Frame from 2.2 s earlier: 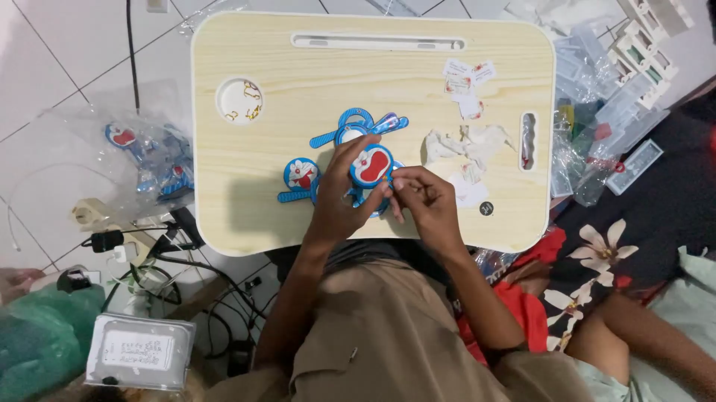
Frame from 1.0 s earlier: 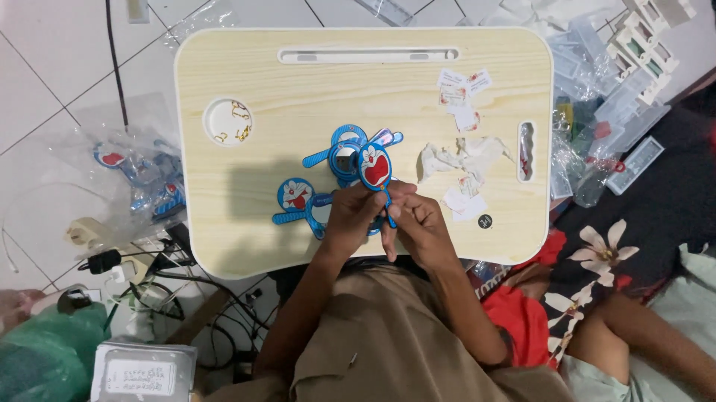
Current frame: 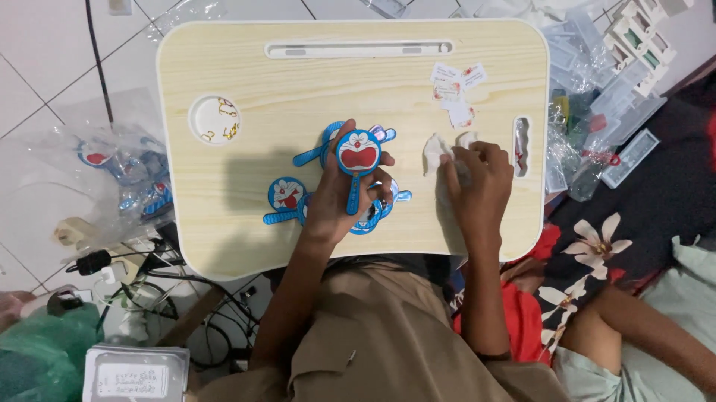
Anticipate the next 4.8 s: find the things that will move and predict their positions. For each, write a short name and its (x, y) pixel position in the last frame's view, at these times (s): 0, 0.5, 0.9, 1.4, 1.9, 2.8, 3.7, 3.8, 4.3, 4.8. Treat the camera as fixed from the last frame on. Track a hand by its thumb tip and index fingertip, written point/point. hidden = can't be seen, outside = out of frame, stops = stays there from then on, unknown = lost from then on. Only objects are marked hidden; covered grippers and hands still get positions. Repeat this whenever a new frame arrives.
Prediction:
blue Doraemon hand mirror: (357, 160) (373, 169) (388, 182) (371, 177) (371, 178) (378, 112) (370, 70) (370, 60) (370, 63) (368, 68)
crumpled white tissue: (450, 150) (385, 172) (398, 156) (387, 175) (384, 166) (399, 104) (387, 58) (385, 49) (380, 44) (373, 79)
left hand: (328, 157)/(354, 122) (343, 163)/(372, 132) (373, 164)/(395, 133) (350, 172)/(373, 134) (355, 169)/(377, 141) (395, 139)/(395, 86) (361, 44)/(389, 41) (365, 37)/(390, 38) (364, 35)/(388, 36) (365, 38)/(388, 49)
right hand: (449, 153)/(454, 150) (391, 181)/(387, 175) (395, 162)/(389, 157) (390, 179)/(391, 176) (387, 170)/(381, 167) (405, 101)/(400, 96) (393, 57)/(386, 46) (391, 52)/(384, 41) (390, 48)/(382, 41) (374, 75)/(374, 70)

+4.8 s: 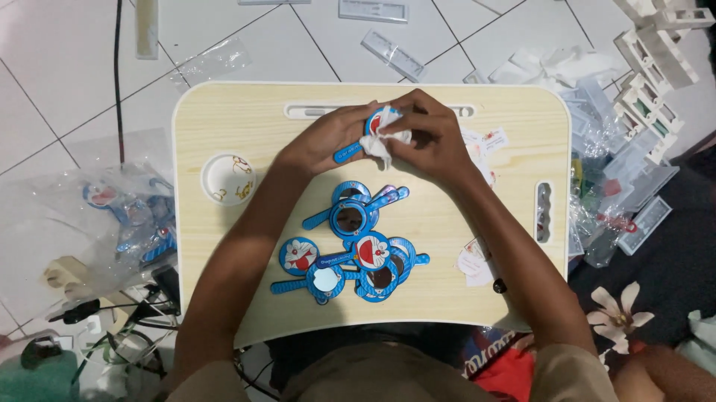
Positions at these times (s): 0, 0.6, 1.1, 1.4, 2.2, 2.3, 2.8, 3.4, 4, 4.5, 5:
crumpled white tissue: (381, 142) (379, 139) (390, 120) (396, 111) (378, 122) (389, 119) hidden hidden hidden (605, 192) (405, 120)
clear plastic bag: (588, 203) (588, 203) (588, 203) (588, 203) (588, 203) (588, 203) (588, 203) (575, 177) (612, 203) (500, 177) (500, 177)
left hand: (374, 100)/(397, 110) (372, 104)/(392, 117) (376, 121)/(396, 116) (369, 100)/(398, 106) (373, 105)/(393, 109) (373, 107)/(394, 108) (376, 106)/(399, 102) (373, 108)/(396, 104) (374, 110)/(400, 108) (370, 105)/(398, 103) (354, 88)/(390, 100)
right hand: (383, 138)/(383, 133) (379, 142)/(376, 136) (391, 119)/(392, 116) (401, 114)/(398, 110) (384, 128)/(386, 126) (392, 120)/(392, 112) (639, 217)/(622, 211) (559, 192)/(582, 199) (613, 193)/(608, 188) (579, 172)/(615, 162) (402, 130)/(404, 88)

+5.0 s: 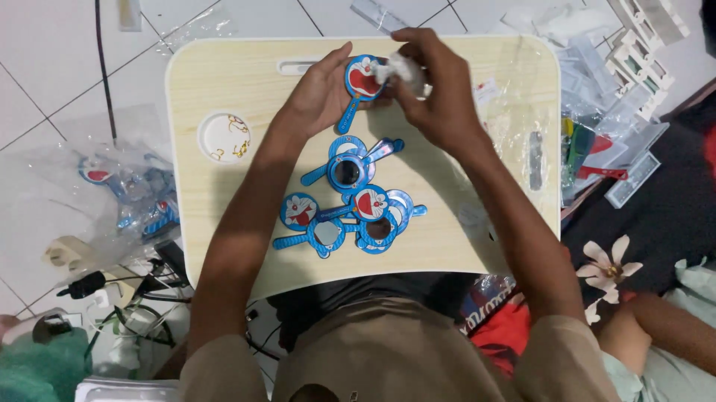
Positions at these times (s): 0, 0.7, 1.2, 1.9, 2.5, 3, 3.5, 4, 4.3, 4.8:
crumpled white tissue: (399, 73) (350, 80) (384, 86) (373, 99) (381, 80) (376, 89) (360, 77) (368, 84) (364, 91) (372, 70)
left hand: (344, 46)/(382, 59) (343, 51)/(371, 57) (349, 58)/(373, 64) (347, 55)/(377, 59) (346, 53)/(365, 66) (349, 63)/(369, 66) (340, 47)/(375, 52) stops
right hand: (396, 85)/(396, 35) (339, 90)/(339, 81) (366, 92)/(379, 91) (349, 110)/(356, 106) (359, 77)/(362, 83) (350, 95)/(356, 97) (359, 84)/(339, 63) (360, 96)/(361, 86) (356, 102)/(358, 94) (365, 78)/(369, 77)

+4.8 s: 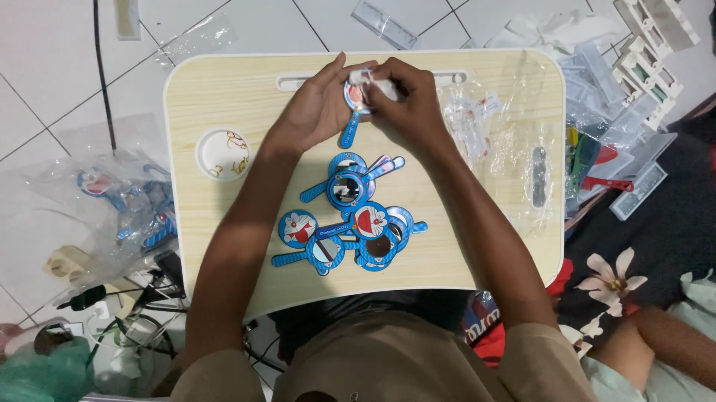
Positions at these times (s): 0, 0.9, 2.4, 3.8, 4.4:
blue Doraemon hand mirror: (357, 98) (355, 96) (356, 94) (350, 74) (356, 62)
crumpled white tissue: (376, 85) (370, 103) (377, 96) (359, 102) (352, 114)
left hand: (340, 58)/(379, 66) (340, 58)/(377, 58) (347, 70)/(363, 44) (341, 59)/(366, 29) (352, 64)/(363, 28)
right hand: (369, 93)/(373, 91) (363, 118)/(368, 110) (363, 106)/(375, 99) (341, 106)/(345, 99) (348, 114)/(355, 108)

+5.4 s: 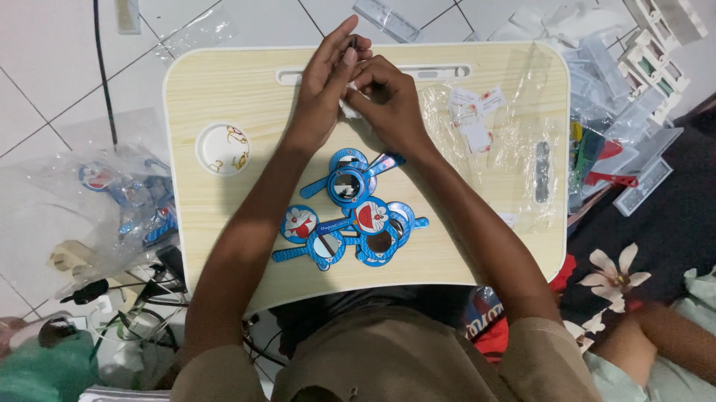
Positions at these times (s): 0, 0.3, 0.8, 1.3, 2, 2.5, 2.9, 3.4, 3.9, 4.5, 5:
blue Doraemon hand mirror: (352, 47) (354, 47) (351, 49) (344, 53) (342, 55) (342, 52) (332, 45) (329, 39) (341, 43) (358, 41) (351, 34)
crumpled white tissue: (349, 107) (348, 109) (349, 116) (351, 109) (349, 94) (347, 104) (349, 104) (360, 87) (350, 92) (350, 111) (342, 122)
left hand: (353, 60)/(355, 22) (355, 61)/(357, 22) (358, 63)/(352, 20) (336, 48)/(360, 31) (335, 51)/(361, 27) (333, 48)/(360, 28) (320, 41)/(344, 16) (291, 35)/(340, 47) (312, 43)/(367, 34) (358, 61)/(361, 20) (350, 57)/(350, 19)
right hand: (345, 97)/(352, 95) (345, 98)/(352, 95) (344, 113)/(350, 107) (346, 105)/(353, 104) (345, 89)/(344, 86) (344, 100)/(346, 99) (342, 103)/(349, 106) (351, 84)/(356, 86) (346, 91)/(350, 90) (345, 104)/(347, 101) (338, 122)/(341, 118)

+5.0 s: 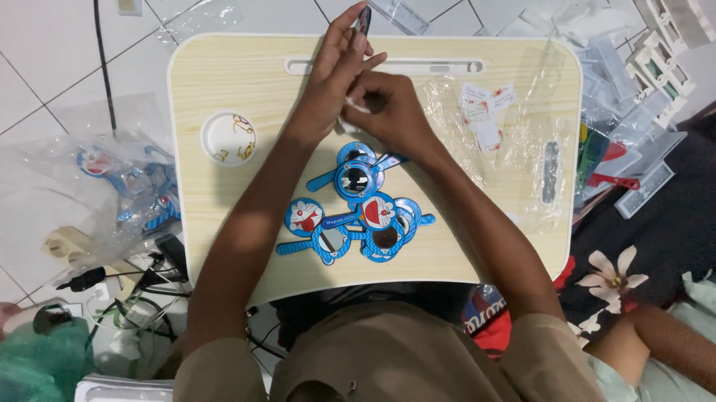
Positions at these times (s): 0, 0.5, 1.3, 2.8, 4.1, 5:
blue Doraemon hand mirror: (364, 25) (342, 27) (373, 28) (391, 47) (396, 54) (393, 65)
crumpled white tissue: (350, 115) (355, 107) (377, 69) (401, 57) (407, 69) (414, 69)
left hand: (361, 48)/(363, 9) (329, 27)/(359, 46) (357, 48)/(384, 38) (376, 53)/(390, 38) (383, 65)/(396, 40) (383, 71)/(395, 44)
right hand: (346, 115)/(349, 111) (344, 108)/(350, 104) (365, 67)/(366, 58) (385, 62)/(395, 35) (397, 67)/(403, 41) (411, 48)/(398, 50)

